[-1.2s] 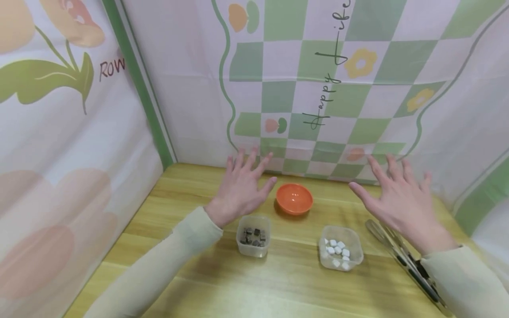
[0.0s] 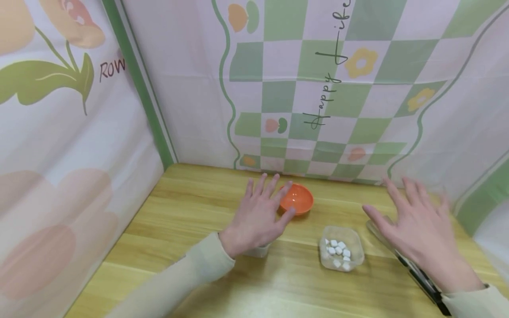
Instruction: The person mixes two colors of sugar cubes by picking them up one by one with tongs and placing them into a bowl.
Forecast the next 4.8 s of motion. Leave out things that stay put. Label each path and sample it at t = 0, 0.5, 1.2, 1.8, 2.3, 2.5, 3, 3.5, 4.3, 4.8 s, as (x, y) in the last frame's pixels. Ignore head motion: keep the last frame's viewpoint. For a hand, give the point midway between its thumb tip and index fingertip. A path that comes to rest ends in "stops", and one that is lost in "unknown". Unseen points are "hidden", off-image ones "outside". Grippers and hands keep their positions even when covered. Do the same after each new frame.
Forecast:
left hand: (304, 196) (312, 211) (324, 229) (327, 235) (332, 240) (336, 243) (340, 242) (344, 242) stops
right hand: (385, 191) (396, 205) (409, 225) (415, 241) (417, 248) (418, 252) (423, 266) (424, 273) (426, 280) (424, 276)

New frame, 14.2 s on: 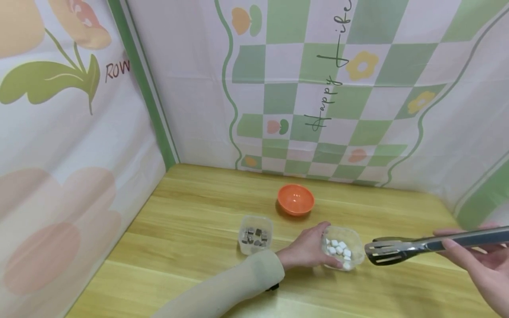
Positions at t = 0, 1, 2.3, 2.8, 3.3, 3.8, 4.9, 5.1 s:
metal tongs with black grips: (439, 243) (431, 232) (392, 229) (384, 233) (376, 234) (373, 233) (374, 235) (377, 232)
right hand: (465, 233) (435, 226) (398, 224) (391, 229) (383, 231) (379, 231) (381, 231) (384, 228)

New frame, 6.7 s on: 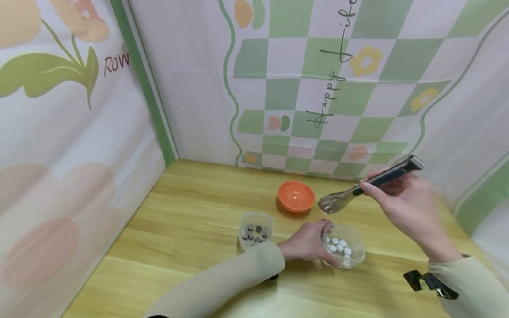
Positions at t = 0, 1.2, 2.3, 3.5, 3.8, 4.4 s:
metal tongs with black grips: (370, 185) (323, 172) (322, 172) (383, 196) (384, 212) (376, 224)
white sugar cube: (326, 206) (297, 194) (297, 202) stops
right hand: (373, 182) (331, 167) (330, 166) (386, 195) (388, 209) (381, 221)

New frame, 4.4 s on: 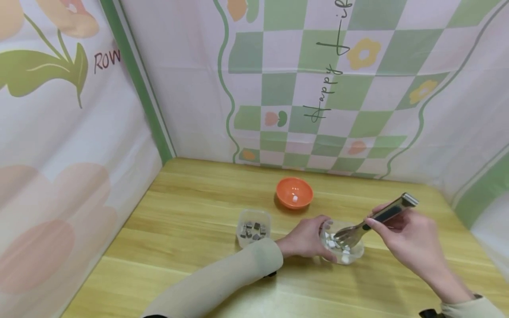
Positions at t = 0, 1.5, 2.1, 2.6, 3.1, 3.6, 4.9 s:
metal tongs with black grips: (375, 220) (367, 222) (369, 223) (367, 222) (366, 223) (367, 224) (369, 179)
white sugar cube: hidden hidden hidden hidden hidden (339, 246) (329, 203)
right hand: (380, 217) (372, 218) (375, 219) (373, 219) (372, 220) (374, 221) (373, 177)

